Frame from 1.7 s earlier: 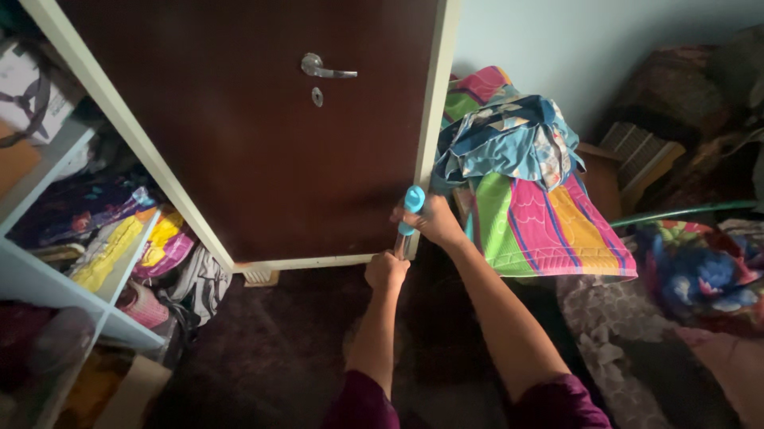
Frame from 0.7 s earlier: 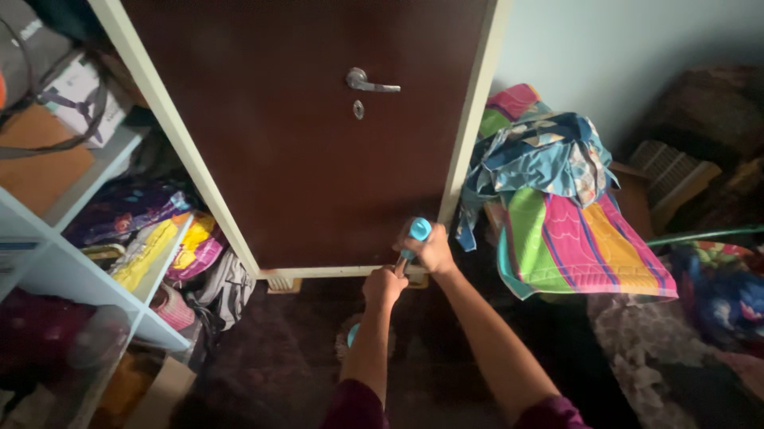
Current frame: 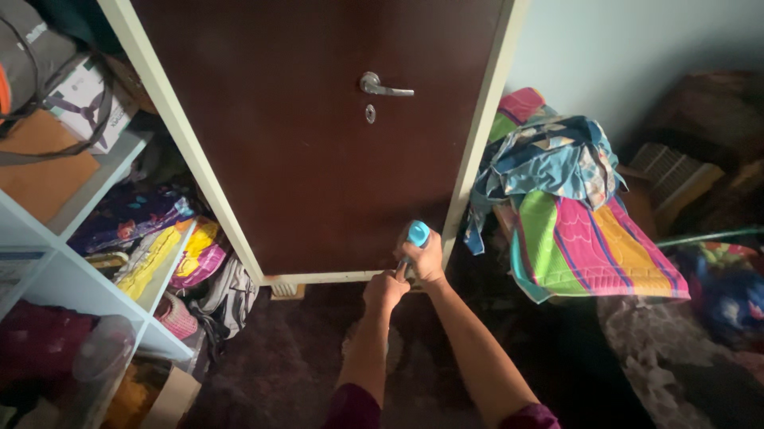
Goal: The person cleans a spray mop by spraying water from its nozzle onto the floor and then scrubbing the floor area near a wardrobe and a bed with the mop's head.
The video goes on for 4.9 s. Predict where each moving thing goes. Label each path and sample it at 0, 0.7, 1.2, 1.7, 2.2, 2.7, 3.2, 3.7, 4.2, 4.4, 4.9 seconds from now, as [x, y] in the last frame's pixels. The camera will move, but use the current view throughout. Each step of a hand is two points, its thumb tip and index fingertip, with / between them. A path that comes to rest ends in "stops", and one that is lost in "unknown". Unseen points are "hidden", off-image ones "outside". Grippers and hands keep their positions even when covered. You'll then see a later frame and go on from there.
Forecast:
mop with turquoise grip and round head: [401, 272] [406, 268] [410, 268] [407, 268] [409, 276] [375, 279] [360, 277] [342, 281] stops
left hand: [406, 279]/[398, 277] [410, 281]/[400, 278] [413, 282]/[403, 281] [415, 276]/[403, 274] [417, 292]/[406, 285] [384, 292]/[380, 285] [371, 292]/[364, 287] [353, 284]/[346, 284] [355, 293]/[348, 287] [354, 291]/[348, 284] [352, 288]/[346, 284]
right hand: [403, 246]/[404, 242] [407, 238]/[408, 235] [413, 235]/[415, 233] [406, 218]/[416, 224] [408, 223]/[417, 229] [360, 235]/[374, 245] [342, 224]/[355, 233] [327, 251]/[337, 254] [327, 233]/[338, 241] [325, 246]/[336, 254] [322, 242]/[333, 246]

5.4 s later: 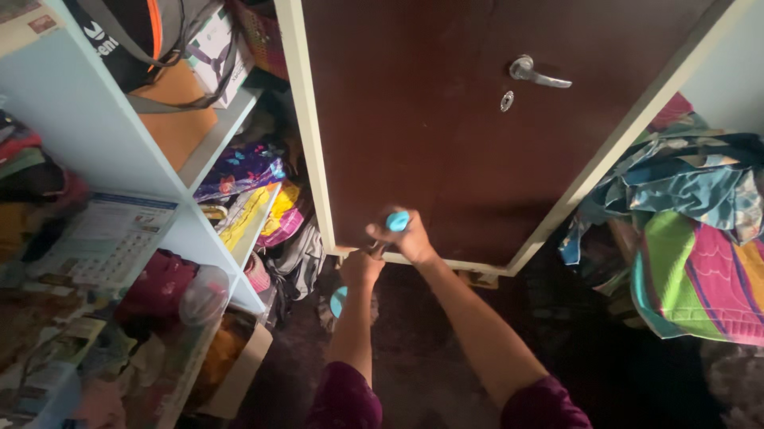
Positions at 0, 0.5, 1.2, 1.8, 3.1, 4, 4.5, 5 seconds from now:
mop with turquoise grip and round head: [376, 251] [373, 245] [377, 244] [357, 258] [325, 291] [329, 294] [357, 290] [377, 294]
left hand: [383, 249]/[374, 251] [381, 256]/[369, 253] [381, 256]/[372, 252] [363, 269]/[351, 265] [337, 290]/[323, 286] [345, 295]/[337, 291] [373, 297]/[366, 290] [391, 295]/[382, 288]
right hand: [369, 229]/[378, 229] [366, 207]/[381, 212] [371, 211]/[382, 210] [350, 229]/[362, 230] [301, 291]/[313, 284] [301, 278]/[316, 280] [326, 266]/[341, 270] [351, 270]/[365, 273]

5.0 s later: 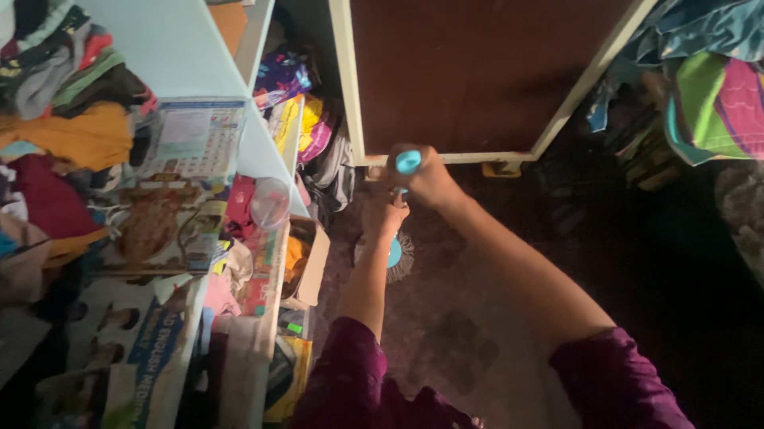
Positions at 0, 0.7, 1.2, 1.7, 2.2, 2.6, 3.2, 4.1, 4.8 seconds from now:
mop with turquoise grip and round head: [398, 200] [411, 195] [407, 198] [415, 194] [432, 188] [440, 186] [439, 184] [421, 191] [405, 198]
left hand: [406, 203]/[397, 198] [419, 203]/[408, 200] [414, 199]/[406, 197] [421, 202]/[413, 199] [436, 192]/[426, 192] [442, 196]/[432, 193] [440, 195]/[429, 192] [425, 201]/[414, 198] [407, 209]/[401, 205]
right hand: [376, 173]/[390, 176] [399, 155]/[406, 155] [384, 179]/[397, 176] [396, 162]/[407, 162] [421, 164]/[432, 162] [434, 147]/[449, 150] [433, 143]/[446, 144] [407, 147]/[419, 152] [392, 163]/[405, 163]

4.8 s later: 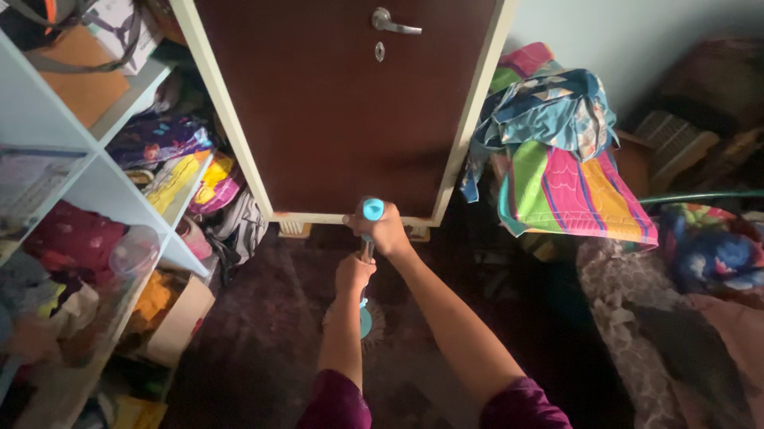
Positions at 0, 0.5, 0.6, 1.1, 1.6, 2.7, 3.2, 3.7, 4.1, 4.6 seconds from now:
mop with turquoise grip and round head: [366, 254] [370, 255] [369, 256] [384, 253] [409, 253] [541, 217] [555, 191] [532, 160] [519, 172] [540, 200]
left hand: [374, 265]/[370, 260] [380, 261]/[372, 257] [379, 262]/[372, 259] [398, 254]/[384, 251] [420, 245]/[402, 255] [544, 218]/[537, 210] [551, 208]/[540, 207] [527, 180]/[524, 173] [510, 194]/[513, 186] [523, 221]/[527, 216]
right hand: [346, 219]/[359, 220] [346, 226]/[359, 228] [345, 228]/[358, 230] [365, 225]/[375, 227] [401, 225]/[413, 228] [544, 182]/[563, 174] [571, 133]/[584, 143] [553, 113]/[567, 111] [536, 129]/[547, 132] [565, 161]/[570, 163]

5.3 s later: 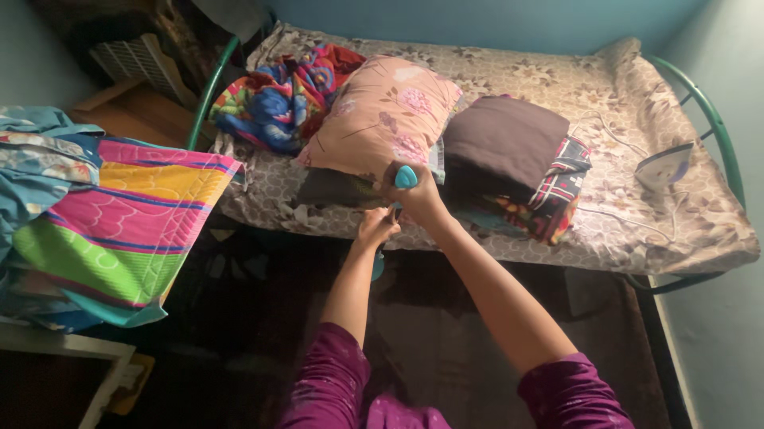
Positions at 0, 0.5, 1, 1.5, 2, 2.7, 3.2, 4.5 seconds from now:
mop with turquoise grip and round head: [393, 216] [410, 208] [413, 195] [388, 189] [380, 196] [353, 195] [387, 207] [398, 229]
left hand: [398, 226]/[397, 215] [415, 221]/[416, 193] [420, 212]/[422, 206] [392, 207]/[393, 198] [382, 213]/[383, 189] [361, 205]/[354, 195] [395, 219]/[391, 210] [404, 233]/[397, 230]
right hand: [379, 187]/[387, 186] [393, 168]/[403, 168] [389, 155]/[402, 156] [365, 151]/[372, 150] [367, 151]/[374, 152] [330, 152]/[342, 150] [368, 172]/[379, 167] [387, 205]/[393, 198]

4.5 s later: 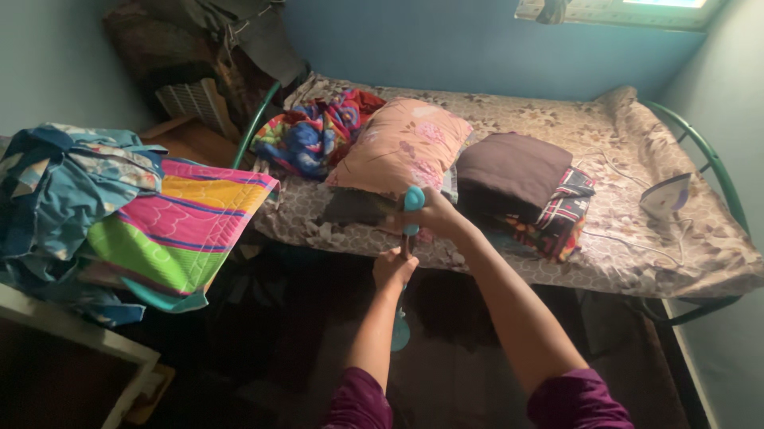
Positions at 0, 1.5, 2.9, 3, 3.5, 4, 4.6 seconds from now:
mop with turquoise grip and round head: [406, 249] [370, 232] [375, 219] [372, 221] [373, 235] stops
left hand: [414, 257]/[407, 255] [377, 238]/[372, 238] [386, 228]/[375, 230] [383, 230]/[372, 231] [384, 244]/[377, 243] [384, 241]/[379, 237] [386, 244]/[380, 234]
right hand: [394, 220]/[400, 216] [352, 210]/[354, 206] [358, 191]/[363, 188] [355, 194]/[360, 191] [350, 204]/[360, 203] [348, 193]/[361, 197] [347, 180]/[363, 189]

